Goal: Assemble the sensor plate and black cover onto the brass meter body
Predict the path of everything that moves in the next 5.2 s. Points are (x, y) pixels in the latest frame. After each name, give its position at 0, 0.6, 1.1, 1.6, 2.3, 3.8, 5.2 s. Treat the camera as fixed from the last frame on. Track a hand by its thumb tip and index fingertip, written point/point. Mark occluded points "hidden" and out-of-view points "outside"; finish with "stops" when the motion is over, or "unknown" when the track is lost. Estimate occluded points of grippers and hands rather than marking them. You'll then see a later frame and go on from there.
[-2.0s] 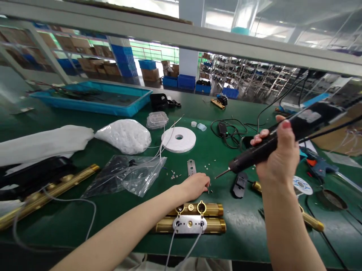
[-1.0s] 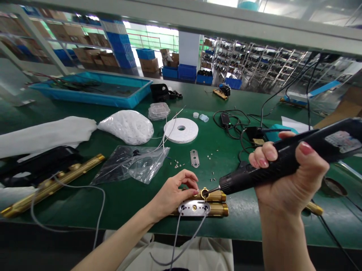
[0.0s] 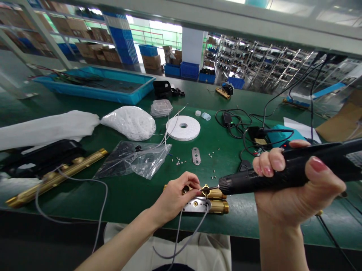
black electric screwdriver: (291, 167) (297, 171) (296, 171) (268, 160) (246, 155) (260, 157) (262, 167)
small silver screw: (202, 189) (206, 196) hidden hidden hidden hidden hidden
left hand: (199, 191)/(198, 185) (203, 196)/(206, 194) (203, 207)/(211, 198) (197, 215)/(202, 201) (198, 213)/(202, 200) stops
right hand: (313, 161)/(296, 147) (298, 163)/(287, 151) (274, 168)/(270, 156) (233, 165)/(234, 152) (206, 171)/(213, 160) (215, 186)/(218, 165) (225, 192)/(231, 171)

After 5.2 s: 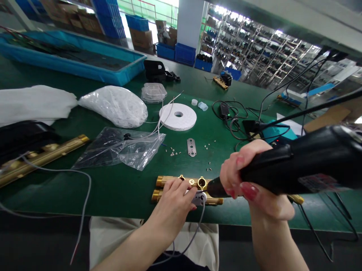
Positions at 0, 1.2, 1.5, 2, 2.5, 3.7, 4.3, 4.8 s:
black electric screwdriver: (288, 166) (258, 155) (272, 155) (281, 155) (280, 153) (317, 141) (324, 155) (303, 160)
left hand: (193, 204)/(197, 193) (193, 205)/(196, 191) (194, 202)/(196, 192) (194, 202)/(195, 195) (192, 198)/(195, 196) (202, 173)/(206, 172) (210, 171)/(207, 170) (201, 165)/(201, 166)
right hand: (238, 192)/(246, 168) (309, 162)/(235, 148) (245, 178)/(232, 155) (220, 177)/(231, 159) (218, 178)/(229, 160) (286, 139)/(288, 129) (294, 149)/(296, 138) (298, 153)/(300, 139)

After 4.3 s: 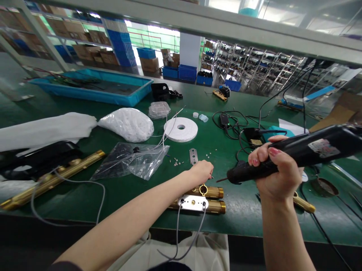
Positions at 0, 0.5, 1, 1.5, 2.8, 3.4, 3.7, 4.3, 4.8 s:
black electric screwdriver: (294, 154) (275, 159) (241, 161) (238, 162) (215, 159) (213, 163) (213, 163) (202, 154) (205, 155)
left hand: (212, 178)/(209, 177) (202, 172)/(201, 173) (174, 190)/(176, 177) (170, 191)/(174, 180) (182, 216)/(181, 202) (182, 219)/(182, 205) (182, 219)/(182, 205) (178, 214)/(179, 206) (177, 213)/(181, 204)
right hand: (271, 151)/(272, 142) (271, 154)/(272, 142) (236, 158)/(238, 143) (226, 159)/(227, 146) (187, 168)/(192, 155) (186, 170)/(192, 157) (185, 171)/(190, 158) (172, 169)/(177, 163) (179, 167)/(181, 152)

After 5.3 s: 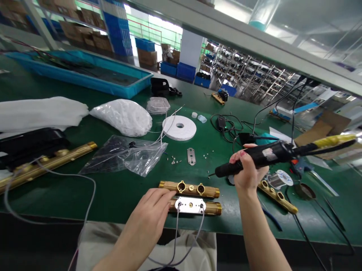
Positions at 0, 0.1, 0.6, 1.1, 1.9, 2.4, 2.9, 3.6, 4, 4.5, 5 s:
black electric screwdriver: (255, 159) (250, 159) (286, 166) (289, 175) (283, 181) (277, 194) (265, 197) (264, 184) (253, 154) (260, 154) (294, 162)
small silver screw: (208, 176) (209, 177) (201, 182) (197, 189) (191, 200) hidden hidden hidden hidden hidden hidden
left hand: (168, 203)/(178, 194) (172, 200)/(180, 192) (197, 190)/(199, 180) (197, 190)/(197, 192) (195, 201)/(194, 201) (203, 214)/(202, 216) (195, 215)/(200, 200) (194, 213)/(200, 200) (193, 215)/(193, 195) (187, 184)/(189, 179) (206, 173)/(204, 170)
right hand: (242, 153)/(246, 147) (238, 152)/(242, 148) (281, 160)/(280, 151) (288, 169)/(286, 156) (276, 175)/(274, 162) (251, 192)/(255, 178) (232, 197)/(237, 188) (247, 188)/(245, 173) (238, 146)/(242, 143) (249, 147)/(252, 142) (275, 154)/(281, 148)

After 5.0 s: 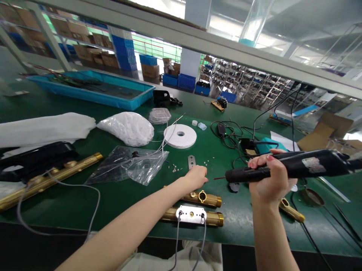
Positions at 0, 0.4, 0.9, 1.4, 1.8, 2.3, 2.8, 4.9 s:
black electric screwdriver: (286, 166) (291, 172) (233, 197) (187, 227) (184, 226) (166, 228) (153, 220) (218, 148)
small silver screw: hidden hidden (175, 215) (169, 223) (172, 224) hidden hidden hidden
left hand: (207, 180)/(205, 177) (209, 179)/(208, 180) (171, 213)/(173, 215) (165, 224)/(165, 228) (168, 226)/(169, 228) (178, 224)/(177, 222) (180, 220)/(179, 213) (173, 207)/(175, 198)
right hand: (268, 159)/(273, 153) (279, 165)/(282, 157) (259, 187)/(255, 172) (231, 205)/(229, 188) (224, 203)/(223, 188) (197, 211)/(206, 198) (169, 208)/(177, 202) (238, 175)/(247, 175)

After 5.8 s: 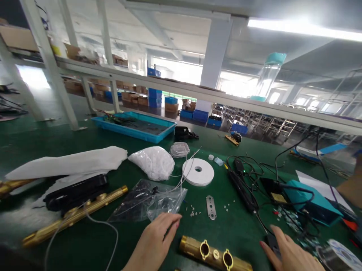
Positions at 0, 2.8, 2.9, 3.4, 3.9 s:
black plastic cover: hidden (187, 153) (180, 172) (197, 227) (211, 260)

